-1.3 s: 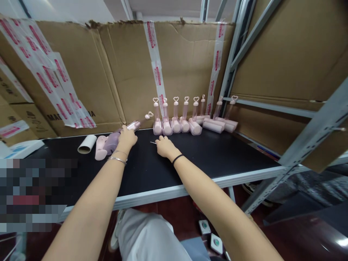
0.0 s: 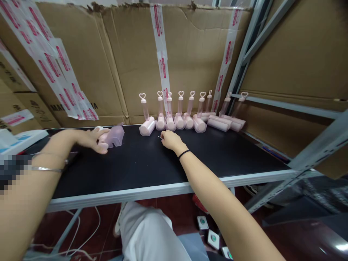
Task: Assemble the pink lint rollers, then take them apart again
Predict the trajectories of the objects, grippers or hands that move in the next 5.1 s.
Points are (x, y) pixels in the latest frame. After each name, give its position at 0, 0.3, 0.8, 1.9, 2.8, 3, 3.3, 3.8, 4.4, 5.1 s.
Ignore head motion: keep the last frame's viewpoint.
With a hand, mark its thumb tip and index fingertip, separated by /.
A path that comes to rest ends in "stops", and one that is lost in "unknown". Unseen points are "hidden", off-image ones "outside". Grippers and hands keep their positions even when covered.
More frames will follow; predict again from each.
small clear screwdriver: (160, 137) (159, 139) (164, 143) stops
pink roller bracket: (103, 140) (107, 133) hidden (105, 135) stops
translucent purple roller cover: (115, 136) (117, 133) (118, 130) (94, 136) stops
translucent purple roller cover: (189, 123) (189, 123) (189, 123) hidden hidden hidden (177, 121) (132, 111) (121, 123) (104, 136)
pink lint roller bracket: (186, 120) (186, 120) (186, 120) hidden (177, 118) (177, 121) (177, 120) (138, 109) (171, 116) (140, 115)
translucent heart-topped roller handle: (191, 104) (191, 104) (191, 104) (191, 104) (191, 104) (191, 104) (183, 105) (170, 101) (186, 117) (150, 133)
white adhesive lint roll: hidden hidden hidden hidden hidden hidden hidden hidden (166, 115) (158, 127)
left hand: (108, 148)/(111, 128) (111, 144)/(107, 130) (121, 129)/(112, 119) (154, 132)/(150, 124) (153, 131)/(150, 123) (152, 130)/(148, 123) (150, 132)/(147, 125) (144, 116)/(137, 108) (128, 128)/(114, 119) (138, 120)/(146, 106)
right hand: (164, 139)/(161, 138) (164, 143)/(160, 138) (205, 148)/(199, 143) (182, 138)/(187, 123) (178, 123)/(178, 117) (180, 122)/(180, 118) (176, 125)/(178, 119) (147, 121)/(153, 114) (175, 111)/(168, 111) (150, 120)/(144, 138)

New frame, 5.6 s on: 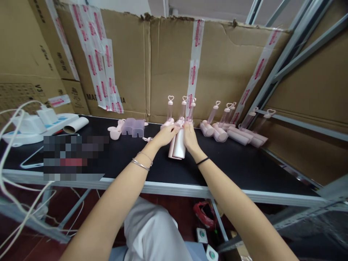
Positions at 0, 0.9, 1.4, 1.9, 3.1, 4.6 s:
small clear screwdriver: (183, 145) (183, 145) (183, 145) (183, 145) (183, 140) (175, 134)
pink lint roller bracket: (172, 144) (172, 130) (162, 148) stops
translucent heart-topped roller handle: (149, 140) (143, 139) (137, 140) stops
white adhesive lint roll: (179, 144) (175, 136) (182, 129) (179, 130) (169, 133) (163, 129)
round pink end cap: hidden (169, 128) (158, 117) (157, 118) hidden hidden
left hand: (181, 127)/(180, 131) (173, 126)/(169, 129) (161, 116)/(160, 119) (159, 117)/(159, 118) (176, 134)/(172, 120) (166, 120)/(164, 123)
right hand: (186, 121)/(179, 124) (171, 145)/(168, 135) (176, 126)/(180, 120) (178, 124)/(184, 118) (184, 141)/(185, 139) (176, 135)/(171, 136)

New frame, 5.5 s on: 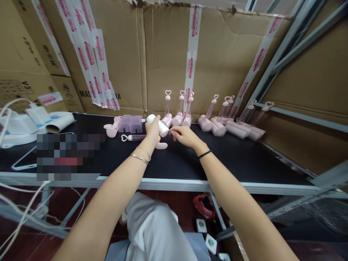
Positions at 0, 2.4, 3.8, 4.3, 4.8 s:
white paper roll with cardboard core: (60, 123) (60, 123) (60, 123) (86, 116) (102, 113)
pink lint roller bracket: (161, 146) (161, 146) (170, 128) (185, 113) (186, 113)
translucent heart-topped roller handle: (134, 138) (134, 138) hidden (179, 106) (180, 108)
white adhesive lint roll: (158, 126) (172, 133) hidden (179, 133) (179, 133)
left hand: (159, 116)/(156, 119) (116, 116)/(106, 112) (169, 130)/(173, 124) (95, 116)/(83, 117) (109, 106)/(97, 105)
right hand: (172, 133)/(169, 137) (177, 136)/(181, 133) (169, 133)/(171, 137) (183, 115)/(184, 122) (184, 116)/(186, 122)

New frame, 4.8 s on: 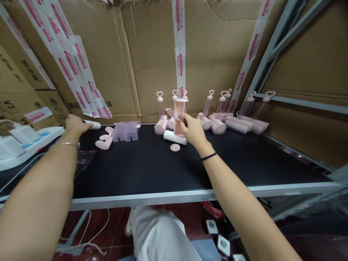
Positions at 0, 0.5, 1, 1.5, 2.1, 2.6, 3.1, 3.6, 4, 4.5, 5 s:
white paper roll with cardboard core: (92, 125) (146, 125) (140, 124) stops
pink lint roller bracket: (179, 117) (181, 115) (192, 110) (190, 111) (183, 115) (172, 126) (163, 133) (164, 136) (163, 133) (165, 135) (166, 139)
translucent heart-topped roller handle: (171, 112) hidden hidden hidden hidden (164, 128) (151, 123) hidden hidden hidden (157, 129)
white adhesive lint roll: (175, 138) (175, 138) (169, 135) (141, 131) stops
left hand: (100, 116)/(87, 117) (146, 131)/(146, 125) (186, 150)/(188, 139) (148, 142)/(153, 138) (162, 150)/(162, 145) (167, 131)/(168, 119) (164, 131)/(163, 130) (166, 136)/(165, 136) (164, 136)/(165, 135) (164, 137)/(163, 137) (163, 141)/(163, 140)
right hand: (178, 119)/(181, 125) (182, 118)/(184, 125) (195, 114)/(192, 119) (192, 115)/(190, 120) (186, 117)/(184, 122) (172, 127)/(178, 133) (164, 135)/(166, 138) (168, 139)/(169, 142) (167, 137)/(167, 140) (166, 139)/(169, 142) (171, 144)/(170, 145)

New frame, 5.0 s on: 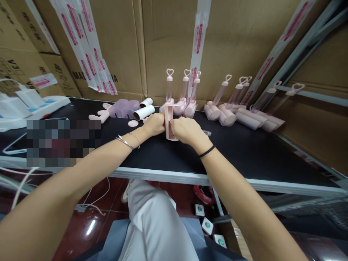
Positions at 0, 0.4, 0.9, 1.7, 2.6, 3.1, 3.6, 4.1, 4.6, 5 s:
small clear screwdriver: (175, 120) (180, 119) (195, 112) (195, 116) hidden hidden (190, 131) stops
pink lint roller bracket: (170, 122) (174, 117) (176, 116) (160, 112) hidden hidden hidden hidden hidden hidden
translucent heart-topped roller handle: (162, 109) (145, 116) (122, 116) stops
pink lint roller with heart handle: (250, 118) (250, 118) (250, 118) (250, 118) (250, 118) (248, 71) (172, 104) (173, 116) (163, 115) (167, 121)
translucent purple roller cover: (249, 120) (249, 120) (249, 120) (249, 120) (248, 118) (237, 74) (176, 102) (179, 118) (193, 125) (207, 124)
white adhesive lint roll: hidden hidden hidden hidden hidden hidden hidden hidden (170, 116) (173, 124)
round pink end cap: hidden hidden hidden hidden hidden hidden hidden hidden (163, 100) (168, 105)
left hand: (166, 123)/(166, 123) (158, 120)/(164, 109) (173, 129)/(170, 131) (155, 122)/(153, 121) (156, 106)/(156, 106) (166, 112)/(166, 98) (174, 115)/(161, 85) (173, 112)/(173, 102) (166, 105)/(166, 98) (168, 105)/(171, 107)
right hand: (174, 126)/(173, 128) (183, 123)/(180, 126) (197, 114)/(193, 116) (197, 123)/(196, 121) (249, 123)/(257, 116) (258, 78)/(263, 86) unknown

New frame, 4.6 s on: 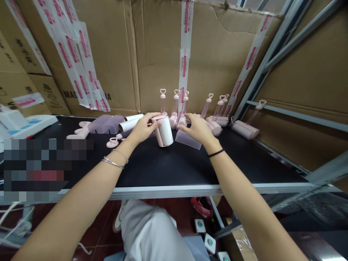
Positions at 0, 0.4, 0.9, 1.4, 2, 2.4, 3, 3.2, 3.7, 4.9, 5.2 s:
pink lint roller with heart handle: (160, 131) (164, 137) (163, 135) (160, 136) (164, 130) (172, 119) (163, 124) (164, 134) (162, 134) (159, 138) (162, 133)
translucent purple roller cover: (188, 139) (199, 137) stops
white adhesive lint roll: (166, 131) (170, 139) (170, 135) (166, 136) (169, 131) (162, 123) (159, 128) (159, 134) (136, 114) (136, 120) (131, 125)
round pink end cap: (159, 117) (165, 123) (162, 119) (161, 120) (122, 149) stops
left hand: (163, 123)/(162, 116) (166, 124)/(167, 124) (163, 120)/(165, 120) (160, 120)/(162, 121) (175, 134)/(164, 110) (166, 130)/(160, 100) (155, 130)/(163, 124) (157, 139)/(162, 137) (143, 108)/(136, 99) (142, 123)/(132, 117) (131, 131)/(123, 124)
right hand: (177, 128)/(180, 119) (161, 140)/(162, 126) (163, 137)/(160, 124) (159, 139)/(156, 125) (170, 114)/(166, 124) (171, 117)/(166, 117) (165, 129)/(161, 126) (167, 138)/(161, 135) (172, 133)/(171, 128) (169, 140)/(170, 141) (169, 136)/(169, 133)

